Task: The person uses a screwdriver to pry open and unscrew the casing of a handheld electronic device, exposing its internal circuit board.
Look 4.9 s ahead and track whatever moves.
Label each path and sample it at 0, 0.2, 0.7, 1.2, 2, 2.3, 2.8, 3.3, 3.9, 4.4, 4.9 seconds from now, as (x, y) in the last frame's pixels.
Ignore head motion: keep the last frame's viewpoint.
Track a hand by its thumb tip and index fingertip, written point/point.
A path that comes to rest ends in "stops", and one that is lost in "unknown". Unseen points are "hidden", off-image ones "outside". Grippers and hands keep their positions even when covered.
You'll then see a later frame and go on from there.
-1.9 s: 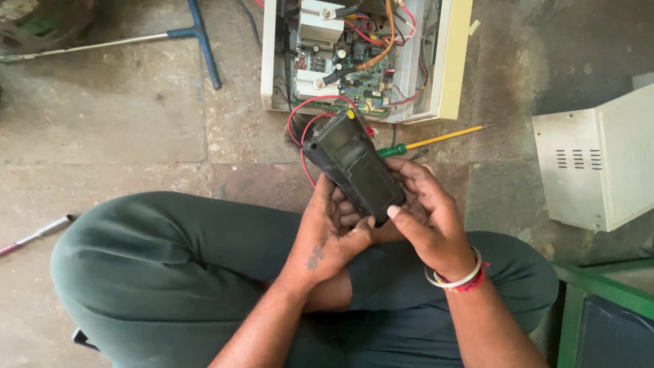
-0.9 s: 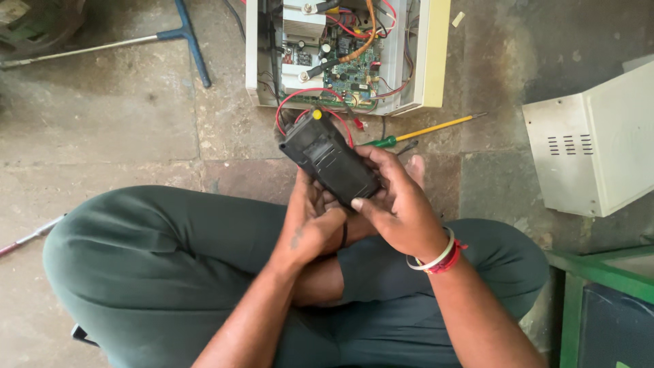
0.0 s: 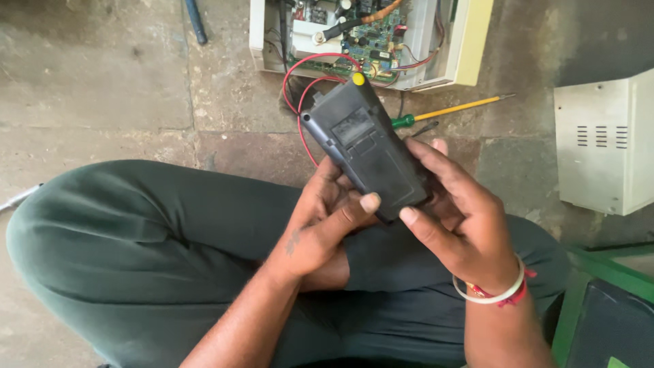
black handheld electronic device: (363, 149) (370, 154) (362, 157) (324, 177) (357, 265) (339, 343) outside outside (189, 267) (161, 207) (73, 110)
yellow screwdriver with green handle: (434, 113) (434, 113) (434, 113) (444, 117) outside (523, 281) outside (266, 226) (296, 133) (315, 120) (206, 159)
left hand: (370, 202)/(368, 142) (384, 208)/(375, 141) (372, 212)/(357, 153) (328, 182)/(336, 139) (380, 288)/(380, 219) (383, 365)/(364, 311) outside outside/(123, 353) (239, 291)/(194, 239) (166, 188)/(157, 158) (69, 84)/(78, 85)
right hand: (409, 214)/(415, 149) (400, 227)/(414, 148) (406, 223)/(412, 158) (505, 80)/(509, 90) outside (454, 342)/(446, 314) outside (170, 318)/(168, 298) (256, 191)/(257, 190) (274, 124)/(262, 119) (194, 205)/(152, 166)

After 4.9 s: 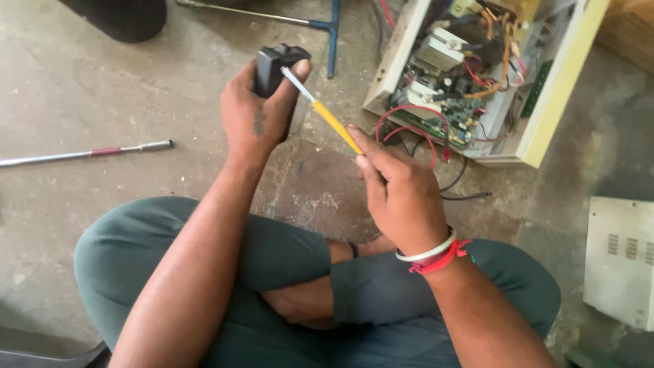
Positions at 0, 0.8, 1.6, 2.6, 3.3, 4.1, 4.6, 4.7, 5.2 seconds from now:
black handheld electronic device: (280, 87) (294, 97) (302, 109) (307, 118) (313, 150) (322, 144) (322, 136) (321, 138) (322, 132)
yellow screwdriver with green handle: (353, 143) (379, 162) (389, 163) (403, 161) (438, 159) (450, 124) (429, 100) (425, 98) (431, 74)
left hand: (302, 71)/(283, 74) (313, 103)/(288, 89) (315, 123)/(294, 109) (321, 127)/(300, 118) (332, 140)/(311, 130) (335, 135)/(318, 126) (336, 122)/(322, 118) (335, 122)/(321, 114) (333, 113)/(320, 113)
right hand: (361, 162)/(351, 129) (366, 161)/(368, 144) (367, 155)/(366, 140) (368, 142)/(368, 154) (374, 141)/(384, 141) (373, 123)/(391, 118) (362, 102)/(377, 100) (362, 104)/(378, 90) (343, 84)/(348, 65)

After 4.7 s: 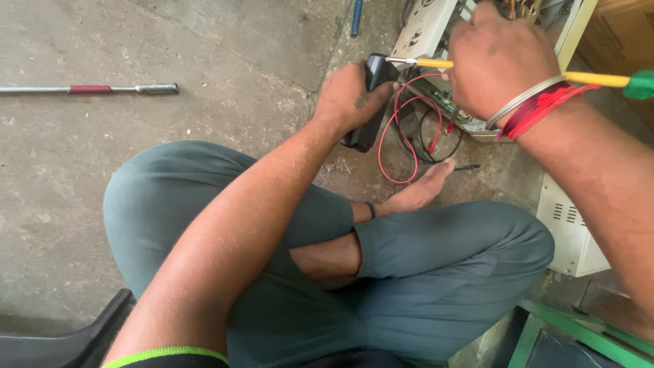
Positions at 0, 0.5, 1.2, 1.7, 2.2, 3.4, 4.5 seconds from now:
black handheld electronic device: (371, 102) (372, 96) (371, 97) (356, 80) (350, 46) (327, 38) (330, 43)
yellow screwdriver with green handle: (521, 73) (555, 49) (411, 39) (377, 44) (392, 71) (377, 77) (410, 103)
left hand: (395, 87)/(372, 77) (395, 77)/(368, 76) (387, 76)/(364, 71) (365, 71)/(348, 67) (351, 62)/(336, 32) (333, 49)/(314, 41) (358, 14)/(340, 1)
right hand: (447, 71)/(467, 59) (446, 46)/(454, 26) (377, 59)/(392, 49) (372, 49)/(382, 51) (364, 39)/(365, 49) (357, 57)/(360, 72) (400, 100)/(396, 64)

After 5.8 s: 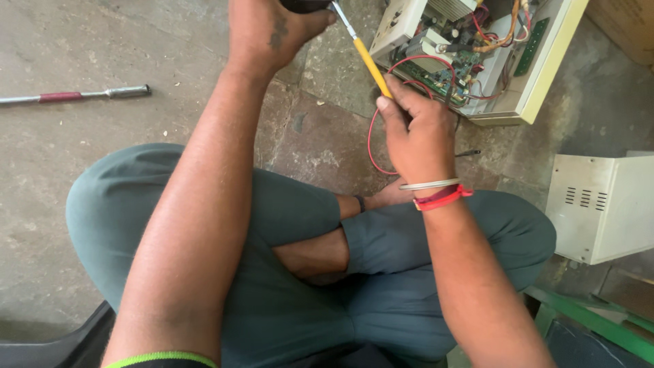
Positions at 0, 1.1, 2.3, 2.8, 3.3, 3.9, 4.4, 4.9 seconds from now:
black handheld electronic device: (305, 5) hidden (324, 2) (317, 15) (316, 35) (311, 15) (302, 82) (312, 89)
yellow screwdriver with green handle: (390, 98) (402, 99) (388, 57) (394, 62) (384, 69) (380, 66) (482, 100) (496, 95)
right hand: (381, 98)/(385, 72) (380, 84)/(379, 59) (374, 43)/(374, 46) (383, 59)/(384, 61) (379, 67)/(384, 68) (371, 70)/(368, 69) (379, 72)/(382, 67) (388, 73)/(388, 67)

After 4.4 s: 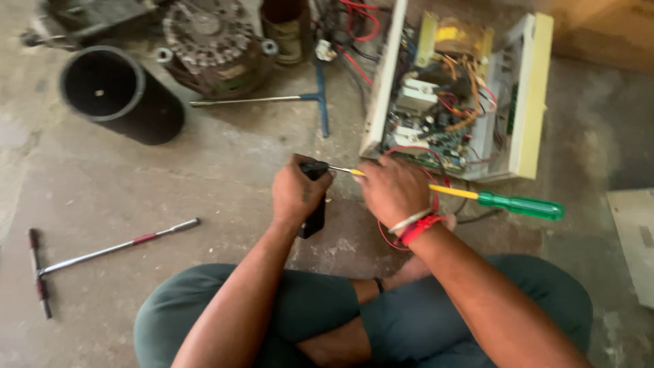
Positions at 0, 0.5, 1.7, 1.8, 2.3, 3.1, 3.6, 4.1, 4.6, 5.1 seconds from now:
black handheld electronic device: (313, 198) (324, 200) (327, 197) (326, 196) (320, 193) (316, 180) (288, 167) (267, 147) (256, 147) (246, 134)
yellow screwdriver with green handle: (439, 189) (458, 179) (432, 205) (430, 199) (419, 211) (405, 230) (405, 230) (407, 238) (424, 245) (393, 252)
left hand: (334, 173)/(312, 163) (342, 178)/(322, 172) (339, 184)/(322, 168) (339, 184)/(321, 168) (333, 180)/(316, 164) (324, 174)/(314, 156) (278, 151)/(265, 150) (239, 131)/(252, 129) (252, 138)/(251, 127) (253, 141)/(243, 113)
right hand: (366, 179)/(368, 174) (377, 175)/(375, 171) (361, 184)/(368, 183) (359, 181)/(368, 181) (374, 194)/(372, 192) (338, 160)/(339, 166) (322, 179)/(325, 181) (431, 240)/(437, 229) (472, 259)/(459, 226) (499, 253)/(517, 228)

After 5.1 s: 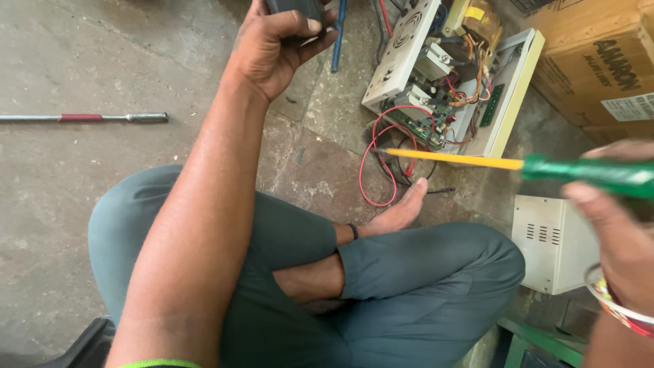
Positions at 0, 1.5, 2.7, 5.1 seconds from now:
black handheld electronic device: (296, 14) (322, 9) outside (265, 29)
yellow screwdriver with green handle: (501, 164) (501, 89) (392, 148) (355, 157)
left hand: (308, 26)/outside (345, 30)/(333, 33) outside (305, 17)/(288, 22)
right hand: (569, 182)/(580, 167) outside/(590, 145) (471, 244)/(441, 217) (373, 216)/(372, 197)

